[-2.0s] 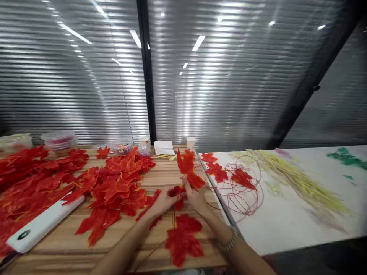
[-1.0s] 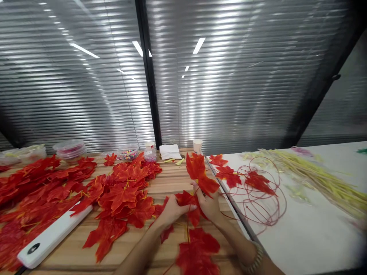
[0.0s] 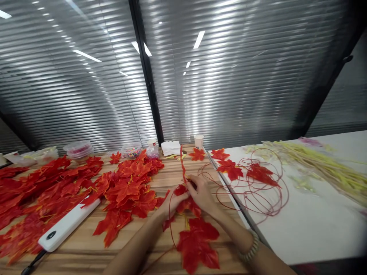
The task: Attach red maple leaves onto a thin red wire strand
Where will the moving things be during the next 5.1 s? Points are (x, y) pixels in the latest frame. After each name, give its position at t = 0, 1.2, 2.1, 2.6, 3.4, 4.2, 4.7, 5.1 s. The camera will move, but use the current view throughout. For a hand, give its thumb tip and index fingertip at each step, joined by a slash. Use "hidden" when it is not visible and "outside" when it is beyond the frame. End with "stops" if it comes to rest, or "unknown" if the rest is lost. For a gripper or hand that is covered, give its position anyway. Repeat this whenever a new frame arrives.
red maple leaf sprig: (184, 184) (191, 178) (190, 181) (190, 177) (197, 174) stops
thin red wire strand: (170, 206) (178, 212) (174, 210) (178, 207) (186, 207) (188, 204) stops
left hand: (192, 192)/(194, 183) (185, 185)/(190, 182) (187, 201)/(188, 186) (185, 193)/(186, 182) (189, 196)/(188, 182) (193, 199)/(190, 183) (189, 197)/(188, 182) (190, 196)/(188, 183)
right hand: (187, 180)/(185, 185) (190, 176)/(190, 185) (191, 179)/(191, 186) (191, 174)/(193, 184) (195, 172)/(192, 174) (196, 172)/(192, 174) (193, 173)/(191, 178) (194, 172)/(192, 177)

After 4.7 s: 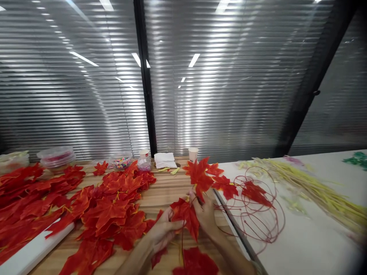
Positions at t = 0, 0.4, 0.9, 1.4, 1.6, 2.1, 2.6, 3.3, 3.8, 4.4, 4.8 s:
red maple leaf sprig: (192, 193) (194, 195) (195, 195) (194, 191) (190, 196) (191, 189) (185, 203) (184, 207) (186, 205) (176, 208) (176, 204)
thin red wire strand: (183, 229) (182, 232) (192, 236) (206, 220) (210, 226) (218, 220) (181, 259) (182, 245) (214, 222) (155, 222) (161, 226)
left hand: (186, 223)/(184, 204) (187, 222)/(185, 205) (189, 222)/(188, 204) (178, 207)/(177, 194) (173, 200)/(171, 192) (178, 205)/(176, 194) (170, 205)/(178, 207) (188, 215)/(188, 215) (183, 205)/(186, 211) (177, 203)/(178, 201) (179, 205)/(179, 203)
right hand: (191, 193)/(187, 199) (192, 192)/(189, 198) (194, 192)/(190, 199) (195, 192)/(188, 185) (190, 192)/(181, 189) (196, 186)/(190, 188) (186, 198)/(184, 201) (186, 194)/(183, 201) (190, 190)/(184, 197) (180, 207)/(179, 203) (178, 210)/(176, 206)

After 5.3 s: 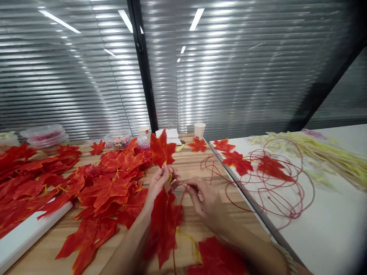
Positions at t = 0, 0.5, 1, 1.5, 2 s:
red maple leaf sprig: (165, 183) (174, 187) (162, 174) (127, 150) hidden
thin red wire strand: (182, 199) (194, 203) (193, 229) (190, 220) (207, 222)
left hand: (168, 166)/(170, 173) (180, 173)/(182, 174) (164, 164)/(163, 166) (135, 154)/(128, 158) outside/(235, 272)
right hand: (189, 188)/(184, 189) (185, 186)/(183, 181) (193, 184)/(181, 187) (198, 180)/(183, 183) (209, 172)/(192, 178)

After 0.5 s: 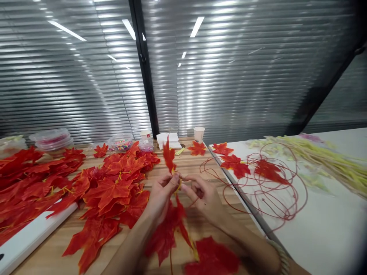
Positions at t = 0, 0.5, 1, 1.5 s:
red maple leaf sprig: (173, 188) (163, 176) (130, 153) hidden
thin red wire strand: (192, 203) (191, 227) (188, 219) (203, 220)
left hand: (179, 175)/(181, 176) (165, 167)/(164, 168) (137, 157)/(131, 161) outside/(226, 263)
right hand: (184, 187)/(182, 183) (191, 185)/(180, 189) (195, 182)/(182, 185) (206, 175)/(191, 180)

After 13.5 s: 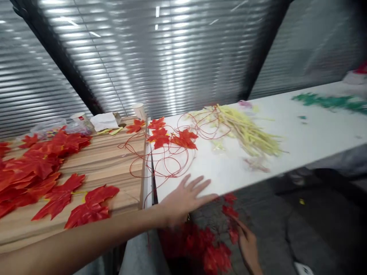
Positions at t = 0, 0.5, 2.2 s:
left hand: (186, 211)/(216, 195) outside unknown

